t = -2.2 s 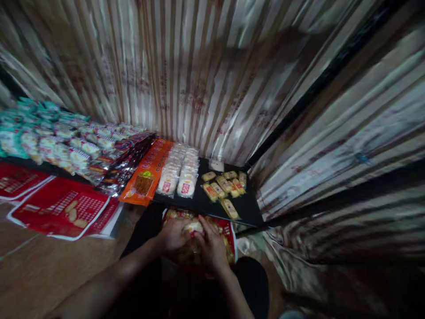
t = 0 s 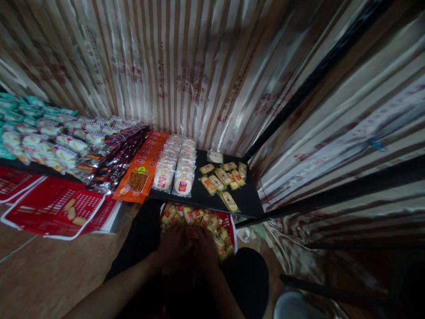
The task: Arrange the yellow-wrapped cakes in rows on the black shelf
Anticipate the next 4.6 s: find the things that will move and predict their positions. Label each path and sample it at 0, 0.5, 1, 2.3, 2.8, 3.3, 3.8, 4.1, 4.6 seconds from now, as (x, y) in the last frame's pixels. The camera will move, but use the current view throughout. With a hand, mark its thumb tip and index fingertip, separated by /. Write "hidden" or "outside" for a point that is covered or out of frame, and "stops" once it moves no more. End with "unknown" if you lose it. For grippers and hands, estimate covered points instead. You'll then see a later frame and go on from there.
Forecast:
white round cracker packet with red label: hidden hidden hidden hidden hidden hidden (188, 211) (187, 217) (186, 229)
left hand: (184, 240)/(186, 227) (188, 235)/(194, 223) (187, 234)/(191, 227) (194, 241)/(197, 229) (195, 231)/(200, 227) (186, 252)/(195, 237) (181, 243)/(188, 231) (176, 232)/(179, 219) (179, 232)/(182, 231)
right hand: (196, 237)/(195, 226) (209, 227)/(208, 217) (211, 219)/(211, 216) (212, 219)/(212, 214) (198, 230)/(195, 222) (201, 221)/(197, 217) (189, 209)/(188, 211) (195, 218)/(192, 218) (195, 228)/(193, 219)

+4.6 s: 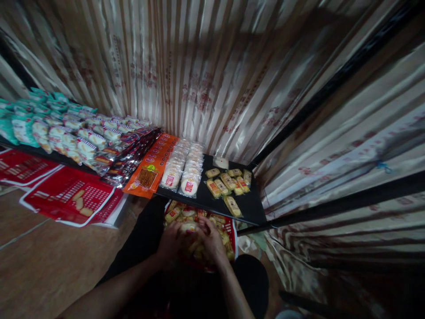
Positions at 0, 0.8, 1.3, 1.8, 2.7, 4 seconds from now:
white round cracker packet with red label: (189, 228) (176, 192) (186, 188) stops
left hand: (184, 230)/(186, 229) (172, 201)/(170, 187) (183, 206)/(189, 193) (185, 202)/(190, 191) (180, 228)/(185, 215) (186, 220)/(187, 221)
right hand: (199, 228)/(197, 219) (182, 192)/(184, 195) (192, 189)/(192, 191) (197, 188)/(200, 184) (190, 211)/(187, 211) (205, 236)/(195, 230)

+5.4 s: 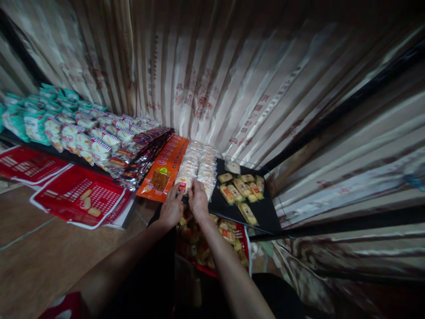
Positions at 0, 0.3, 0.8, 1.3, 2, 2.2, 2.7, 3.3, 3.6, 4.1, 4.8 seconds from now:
red basket of yellow-wrapped cakes: (212, 244) (212, 244) (212, 244) (212, 244) (208, 242) (207, 243) (209, 242) (202, 240) (203, 241) (207, 245) (216, 233)
left hand: (180, 203)/(185, 190) (179, 208)/(186, 199) (182, 227)/(186, 223) (203, 249)/(201, 236) (178, 269)/(180, 256) (175, 267)/(180, 258) (178, 263)/(181, 262) (176, 261)/(176, 261) (177, 265)/(177, 265) (186, 269)/(186, 263) (204, 244)/(208, 245)
right hand: (192, 190)/(191, 180) (193, 224)/(189, 223) (213, 233)/(213, 226) (211, 248)/(213, 238) (227, 262)/(236, 256) (226, 268)/(236, 256) (230, 272)/(234, 260) (233, 271)/(233, 264) (231, 269)/(229, 265) (229, 265)/(228, 265) (227, 251)/(218, 244)

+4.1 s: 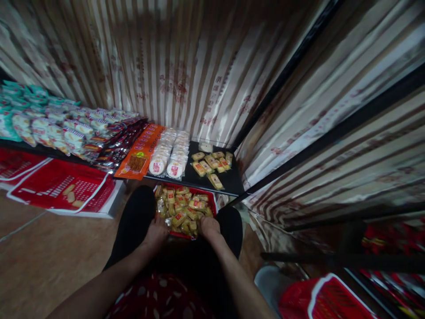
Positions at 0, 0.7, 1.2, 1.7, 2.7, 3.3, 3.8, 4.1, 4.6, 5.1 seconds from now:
left hand: (164, 229)/(165, 227) (176, 205)/(180, 207) (166, 134)/(170, 135) (179, 127)/(182, 129) (185, 128)/(186, 128) (182, 132)/(183, 133) (183, 129)/(184, 131) (182, 131)/(182, 130) (182, 132)/(181, 133) (182, 135)/(181, 135)
right hand: (201, 222)/(202, 224) (196, 209)/(190, 206) (197, 146)/(194, 150) (197, 131)/(195, 131) (193, 133)/(192, 133) stops

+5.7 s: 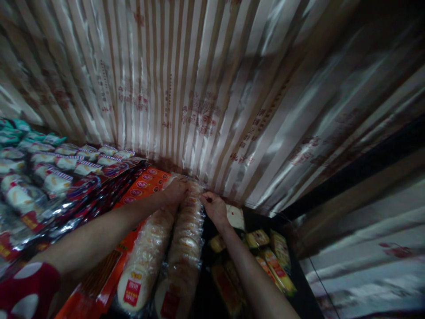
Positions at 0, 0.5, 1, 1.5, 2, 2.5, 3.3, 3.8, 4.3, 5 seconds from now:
left hand: (188, 191)/(188, 193) (190, 204)/(185, 203) (187, 198)/(186, 199) (186, 203)/(187, 205) (187, 213)/(184, 211) (183, 207)/(185, 206) (181, 212)/(185, 209) (180, 226)/(182, 222) (178, 227)/(180, 223) (179, 232)/(184, 223)
right hand: (200, 195)/(201, 199) (204, 199)/(207, 202) (206, 201)/(205, 205) (204, 208)/(206, 210) (203, 209)/(203, 212) (203, 213)/(203, 217) (202, 222)/(201, 225) (203, 223)/(205, 225) (200, 230)/(201, 236) (199, 242)/(202, 248)

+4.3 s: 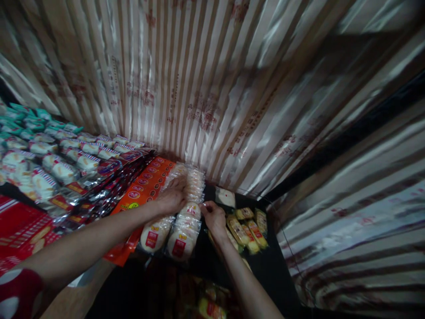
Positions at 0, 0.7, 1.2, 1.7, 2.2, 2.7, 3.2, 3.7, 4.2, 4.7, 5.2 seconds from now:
white round cracker packet with red label: (179, 245) (179, 245) (179, 245) (179, 246) (183, 238) (187, 244) (184, 237) (184, 237) hidden hidden hidden
white round cracker packet with red label: (226, 197) (226, 197) (226, 197) (226, 197) (226, 197) (226, 197) (220, 195) (225, 195) (191, 267) (178, 266) (183, 252)
left hand: (186, 200)/(186, 198) (186, 203)/(189, 198) (183, 215)/(183, 212) (185, 214)/(184, 211) (183, 217)/(187, 213) (189, 233)/(196, 229) (187, 273)/(200, 257) (190, 275)/(203, 260) (180, 273)/(182, 248) (162, 283)/(168, 258) (171, 280)/(182, 259)
right hand: (202, 204)/(202, 209) (201, 211)/(203, 217) (203, 211)/(204, 216) (201, 216)/(202, 222) (202, 218)/(205, 220) (224, 207)/(223, 202) (222, 201)/(220, 197) (238, 197)/(233, 199) (209, 275)/(203, 271) (188, 268)/(190, 262) (192, 253)/(195, 243)

